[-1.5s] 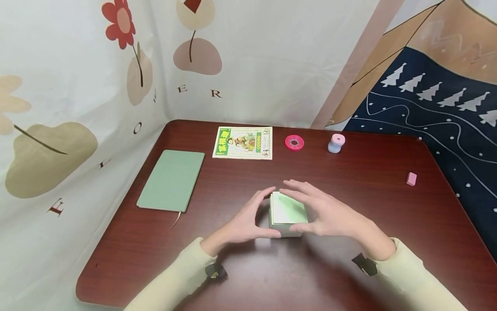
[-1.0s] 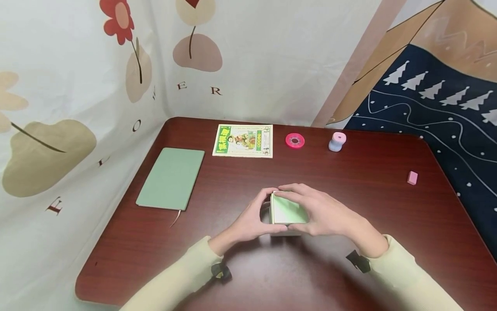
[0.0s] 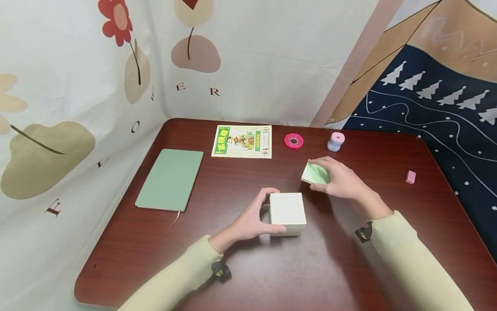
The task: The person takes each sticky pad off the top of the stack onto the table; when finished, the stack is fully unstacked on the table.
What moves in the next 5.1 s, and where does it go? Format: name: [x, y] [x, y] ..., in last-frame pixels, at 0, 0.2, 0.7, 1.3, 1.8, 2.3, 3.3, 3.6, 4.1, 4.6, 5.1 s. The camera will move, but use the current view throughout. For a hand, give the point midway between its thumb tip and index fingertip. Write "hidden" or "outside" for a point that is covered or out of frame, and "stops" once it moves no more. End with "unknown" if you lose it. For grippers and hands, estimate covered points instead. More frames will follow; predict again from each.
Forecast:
yellow sticky pad: [287, 209] [287, 209] [287, 209] [287, 209] [287, 209] [288, 210] [346, 176] [348, 179] stops
right hand: [304, 175] [304, 174] [304, 178] [297, 173] [271, 211] [272, 215] [331, 178] [336, 181] [334, 183] [333, 181] [291, 190]

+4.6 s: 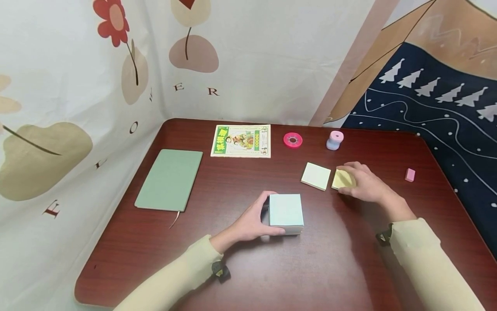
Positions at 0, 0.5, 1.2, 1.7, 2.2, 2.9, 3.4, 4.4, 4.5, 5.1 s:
turquoise sticky pad: [286, 210] [286, 210] [286, 210] [287, 209] [288, 170] stops
blue sticky pad: hidden hidden hidden hidden [286, 211] [286, 211] [286, 211] [286, 212] [286, 212] [302, 204]
right hand: [332, 180] [290, 189] [269, 217] [273, 215] [276, 174] [272, 171] [272, 172] [270, 217] [271, 218] [288, 209]

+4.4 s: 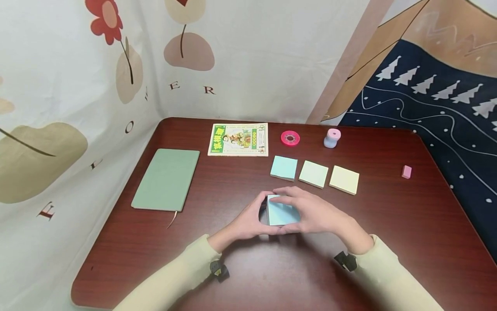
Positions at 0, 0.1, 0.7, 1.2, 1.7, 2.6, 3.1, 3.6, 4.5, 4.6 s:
blue sticky pad: [283, 211] [284, 211] [300, 203] [367, 182] [374, 188] stops
pink sticky pad: hidden hidden [283, 212] [283, 212] [283, 212] [283, 212] [283, 212] [283, 213] [331, 165] [341, 158]
right hand: [268, 216] [269, 217] [286, 208] [354, 186] [362, 192] [349, 187] [290, 206] [269, 220] [319, 168] [329, 161]

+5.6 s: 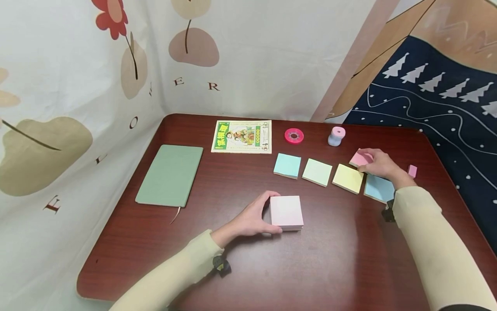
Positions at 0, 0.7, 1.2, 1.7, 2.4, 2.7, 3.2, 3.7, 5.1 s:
pink sticky pad: [287, 211] [287, 211] [287, 211] [286, 211] [315, 154] [316, 148] stops
right hand: [352, 160] [336, 161] [291, 200] [277, 215] [305, 160] [308, 151] [307, 151] [319, 152] [275, 218]

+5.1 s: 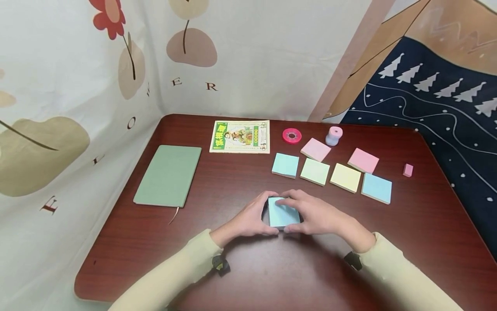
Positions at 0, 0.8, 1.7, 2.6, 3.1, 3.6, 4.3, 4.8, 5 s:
light blue sticky pad: [283, 212] [297, 209] [341, 206] stops
pink sticky pad: hidden [282, 213] [282, 213] [282, 213] [284, 214] [305, 211] [376, 216] stops
right hand: [274, 217] [285, 215] [331, 210] [287, 214] [271, 218] [294, 217] [365, 221] stops

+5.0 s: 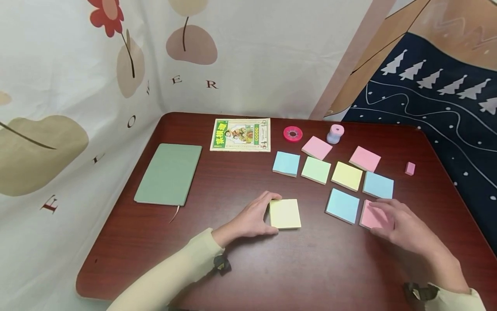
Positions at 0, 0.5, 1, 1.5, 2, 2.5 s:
yellow sticky pad: [285, 213] [285, 213] [285, 214] [290, 213] [311, 194] [309, 193]
right hand: [364, 219] [306, 220] [276, 221] [282, 220] [305, 200] [302, 198]

